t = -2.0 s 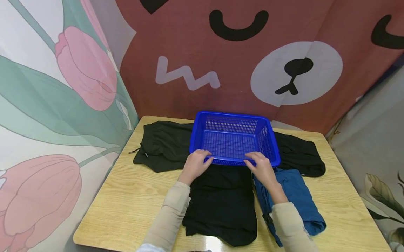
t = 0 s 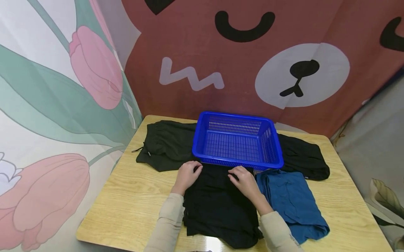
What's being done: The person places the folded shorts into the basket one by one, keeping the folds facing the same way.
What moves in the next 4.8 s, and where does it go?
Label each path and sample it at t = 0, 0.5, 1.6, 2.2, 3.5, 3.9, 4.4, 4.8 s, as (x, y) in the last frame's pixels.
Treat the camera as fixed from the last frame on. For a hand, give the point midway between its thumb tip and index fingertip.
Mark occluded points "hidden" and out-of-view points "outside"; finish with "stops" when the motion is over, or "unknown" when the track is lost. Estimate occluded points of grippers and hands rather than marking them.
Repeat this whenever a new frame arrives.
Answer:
left hand: (204, 167) (197, 169) (176, 165) (170, 167) (170, 148) (168, 145) (173, 143) (172, 140)
right hand: (231, 175) (229, 175) (225, 178) (224, 179) (225, 180) stops

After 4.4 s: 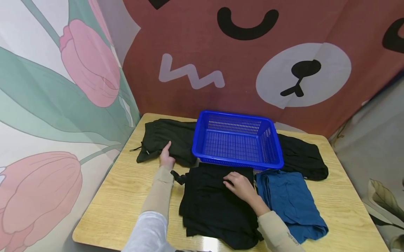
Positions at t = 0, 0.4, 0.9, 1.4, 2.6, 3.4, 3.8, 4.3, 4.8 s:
dark green folded shorts: (169, 141) (168, 141) (168, 139) (168, 134) (165, 132) (162, 132) (161, 130) (163, 128) (172, 131)
left hand: (172, 142) (171, 139) (163, 135) (162, 127) (160, 122) (155, 120) (153, 119) (155, 117) (165, 119)
right hand: (225, 182) (225, 183) (225, 183) (224, 183) (221, 183) (221, 184) (220, 184) (218, 184) (216, 181)

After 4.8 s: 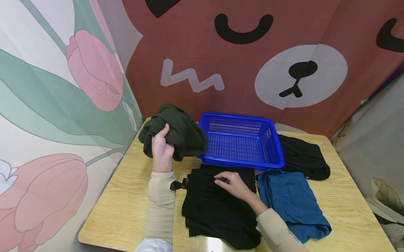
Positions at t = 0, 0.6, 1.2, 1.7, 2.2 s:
dark green folded shorts: (174, 132) (189, 136) (204, 142) (209, 144) (212, 149)
left hand: (166, 120) (184, 125) (200, 134) (204, 138) (206, 145)
right hand: (217, 180) (211, 169) (218, 156) (225, 149) (237, 148)

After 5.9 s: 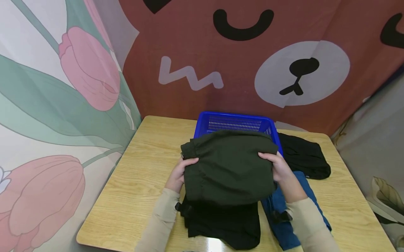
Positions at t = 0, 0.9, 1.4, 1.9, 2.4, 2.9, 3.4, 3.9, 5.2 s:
dark green folded shorts: (230, 167) (236, 139) (238, 133) (242, 128) (243, 127) (243, 127) (244, 127) (243, 131) (240, 138)
left hand: (202, 155) (205, 123) (208, 115) (213, 108) (215, 108) (216, 109) (216, 111) (218, 116) (216, 127)

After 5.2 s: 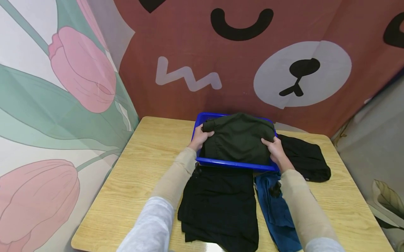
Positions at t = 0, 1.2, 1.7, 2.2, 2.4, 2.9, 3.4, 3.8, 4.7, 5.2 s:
dark green folded shorts: (239, 140) (236, 142) (236, 144) (236, 145) stops
left hand: (214, 128) (211, 131) (211, 133) (211, 133) (211, 134) (224, 140) (221, 152) stops
right hand: (264, 135) (264, 139) (262, 141) (262, 140) (263, 140) (249, 144) (250, 157) (253, 158) (251, 158) (250, 154)

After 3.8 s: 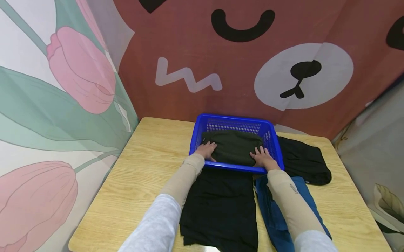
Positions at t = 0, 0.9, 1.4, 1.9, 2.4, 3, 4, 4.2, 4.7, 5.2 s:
left hand: (218, 153) (219, 153) (219, 151) (220, 150) (220, 149) (220, 149) (221, 154) (221, 156) (219, 158) (217, 161)
right hand: (253, 160) (251, 160) (250, 157) (250, 154) (252, 155) (252, 159) (251, 167) (250, 169) (248, 172) (246, 176)

